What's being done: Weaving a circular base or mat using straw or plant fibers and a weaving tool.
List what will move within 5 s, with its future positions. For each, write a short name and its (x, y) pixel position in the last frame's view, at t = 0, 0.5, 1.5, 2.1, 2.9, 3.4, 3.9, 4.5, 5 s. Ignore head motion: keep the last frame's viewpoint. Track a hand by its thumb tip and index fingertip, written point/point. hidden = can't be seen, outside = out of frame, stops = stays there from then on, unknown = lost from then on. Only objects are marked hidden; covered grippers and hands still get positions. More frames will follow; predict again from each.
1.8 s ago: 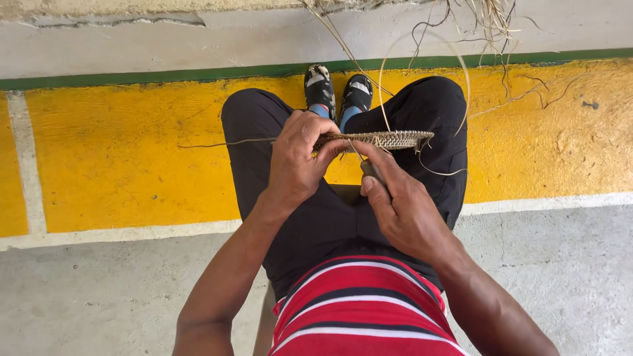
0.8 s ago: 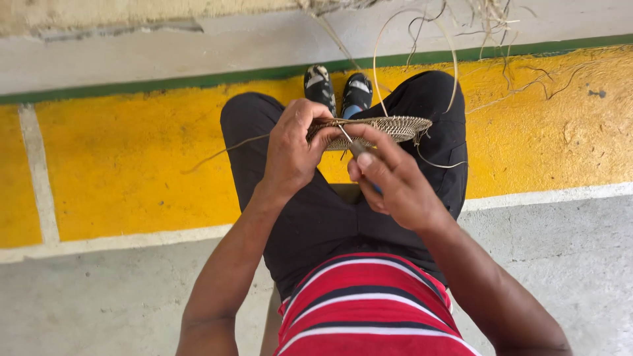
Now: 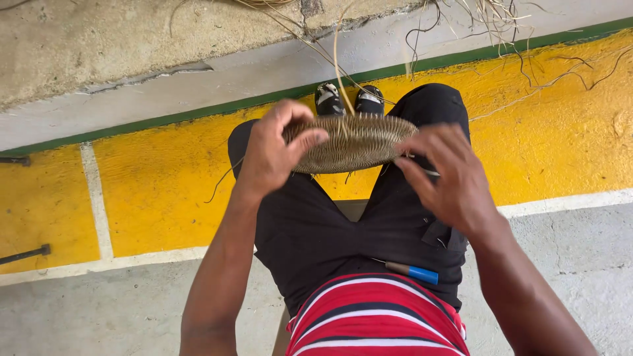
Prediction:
oval woven straw mat: (348, 143) (327, 171) (323, 145) (319, 144) (322, 140) (320, 145) stops
pale weaving strand: (336, 49) (336, 49) (370, 99) (389, 63) (363, 172) (363, 127) (347, 40) (387, 60) (382, 100)
left hand: (327, 138)/(310, 123) (336, 204)/(335, 189) (336, 130)/(348, 114) (337, 128)/(348, 110) (338, 126)/(349, 109) (340, 125)/(350, 114) (332, 122)/(336, 106) stops
right hand: (396, 165)/(396, 151) (370, 205)/(370, 188) (484, 129)/(468, 128) (377, 125)/(388, 116) (350, 101)/(346, 98) (348, 75)/(355, 80) outside (359, 127)/(363, 119) (346, 132)/(346, 126)

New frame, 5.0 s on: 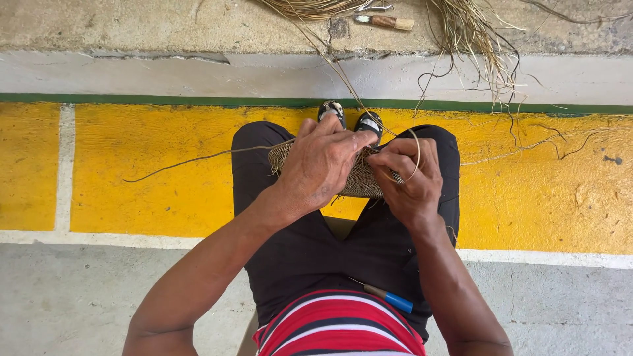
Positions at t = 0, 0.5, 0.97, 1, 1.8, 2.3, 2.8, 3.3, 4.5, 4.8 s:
pale weaving strand: (415, 140) (391, 202) (391, 152) (389, 151) (418, 127) (414, 110) (407, 131) (390, 191) (366, 109) (414, 140)
left hand: (360, 152)/(372, 133) (358, 161)/(378, 144) (360, 161)/(378, 142) (360, 161)/(378, 143) (357, 149)/(364, 134) (356, 150)/(363, 134) (355, 151)/(365, 128) (357, 162)/(372, 140) (352, 158)/(364, 145) (347, 157)/(353, 136)
right hand: (372, 162)/(375, 157) (371, 140)/(363, 139) (371, 113)/(369, 123) (368, 105)/(371, 120) (420, 175)/(426, 166) (386, 155)/(395, 148) (370, 156)/(378, 153) (366, 148)/(358, 143) (321, 30)/(315, 28) (345, 20)/(344, 26)

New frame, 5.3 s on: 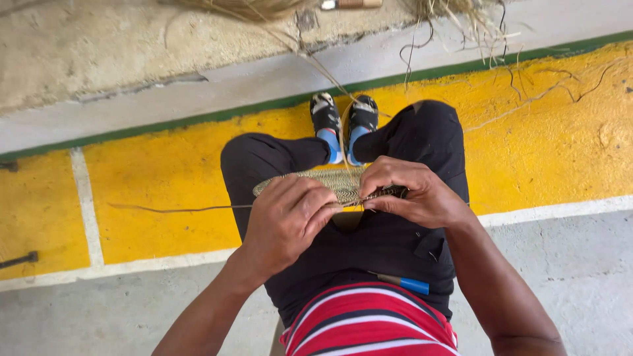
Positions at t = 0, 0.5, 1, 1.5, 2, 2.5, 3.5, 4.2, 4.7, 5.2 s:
oval woven straw mat: (332, 188) (331, 189) (327, 189) (327, 190) (328, 188) (329, 186) (329, 187) (325, 182) (329, 168) (329, 161)
pale weaving strand: (343, 133) (343, 133) (343, 133) (343, 133) (343, 133) (343, 133) (343, 133) (376, 228) (398, 160) (394, 108)
left hand: (339, 209)/(330, 198) (334, 219)/(316, 213) (335, 227)/(325, 212) (329, 212)/(334, 201) (331, 227)/(332, 216) (351, 219)/(331, 222) (345, 220)/(337, 212) (342, 205)/(341, 196) (337, 161)/(348, 144) (359, 154)/(362, 130)
right hand: (367, 208)/(366, 193) (368, 220)/(364, 210) (365, 225)/(361, 208) (367, 224)/(359, 215) (364, 219)/(367, 201) (368, 219)/(370, 209) (366, 217)/(373, 198) (364, 182)/(359, 178) (440, 243)/(431, 233) (369, 166)/(374, 158)

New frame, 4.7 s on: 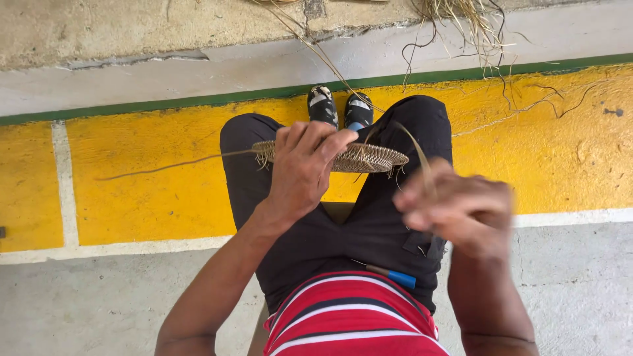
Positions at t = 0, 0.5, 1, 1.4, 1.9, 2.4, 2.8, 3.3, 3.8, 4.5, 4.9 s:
pale weaving strand: (410, 138) (401, 100) (406, 95) (401, 140) (376, 189) (365, 132) (378, 114) (396, 124) (400, 116) (398, 117) (381, 206)
left hand: (340, 150)/(353, 133) (361, 146)/(367, 121) (364, 148)/(370, 123) (355, 158)/(353, 138) (351, 175)/(352, 164) (353, 159)/(356, 148) (351, 150)/(355, 138) (336, 148)/(362, 130) (339, 145)/(363, 128) (341, 144)/(364, 128) (342, 178)/(341, 167)
right hand: (440, 228)/(434, 216) (371, 158)/(377, 149) (372, 145)/(380, 139) (381, 160)/(378, 148) (366, 144)/(363, 136) (374, 57)/(373, 62) (452, 54)/(457, 43) (378, 158)/(385, 154) (377, 154)/(386, 148) (376, 148)/(384, 140) (371, 180)/(370, 166)

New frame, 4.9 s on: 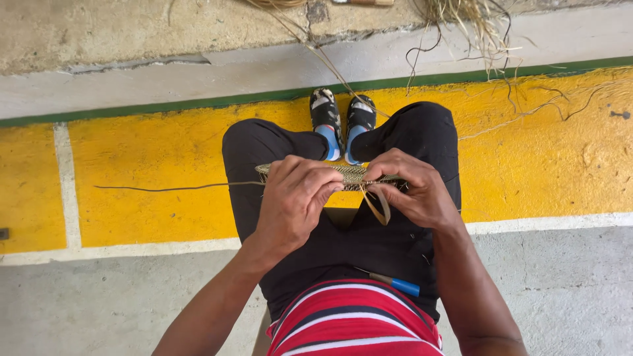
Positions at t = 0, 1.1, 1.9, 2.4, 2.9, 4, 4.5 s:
oval woven straw mat: (334, 177) (330, 174) (330, 166) (331, 164) (332, 165) (339, 164) (333, 166)
pale weaving strand: (382, 216) (386, 207) (401, 146) (404, 137) (377, 172) (385, 58) (377, 138)
left hand: (342, 187)/(342, 176) (341, 186)/(344, 175) (340, 160)/(366, 143) (342, 155)/(366, 139) (342, 159)/(369, 144) (342, 159)/(366, 148) (334, 157)/(360, 141)
right hand: (372, 188)/(370, 174) (376, 179)/(357, 170) (394, 176)/(399, 167) (409, 157)/(416, 151) (373, 163)/(375, 148) (383, 36)/(385, 29) (375, 176)/(375, 165)

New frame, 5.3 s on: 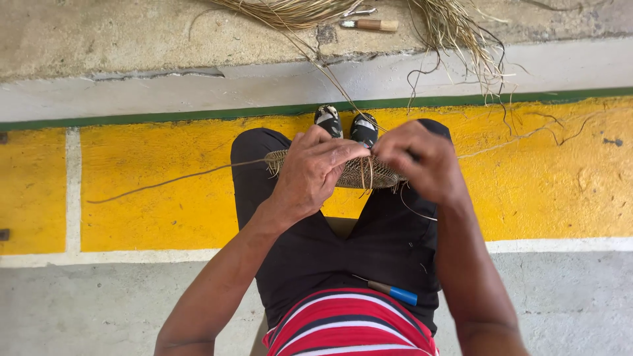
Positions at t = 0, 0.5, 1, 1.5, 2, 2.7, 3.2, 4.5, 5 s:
pale weaving strand: (369, 178) (370, 144) (403, 153) (374, 150) (397, 144) (393, 148) (373, 176) (386, 149) (382, 147)
right hand: (374, 167)/(375, 157) (362, 46)/(358, 55) (453, 160)/(451, 154) (377, 159)/(375, 146) (379, 173)/(389, 160) (368, 162)/(374, 158) (379, 157)/(379, 146) (372, 170)/(379, 164) (366, 160)/(369, 157)

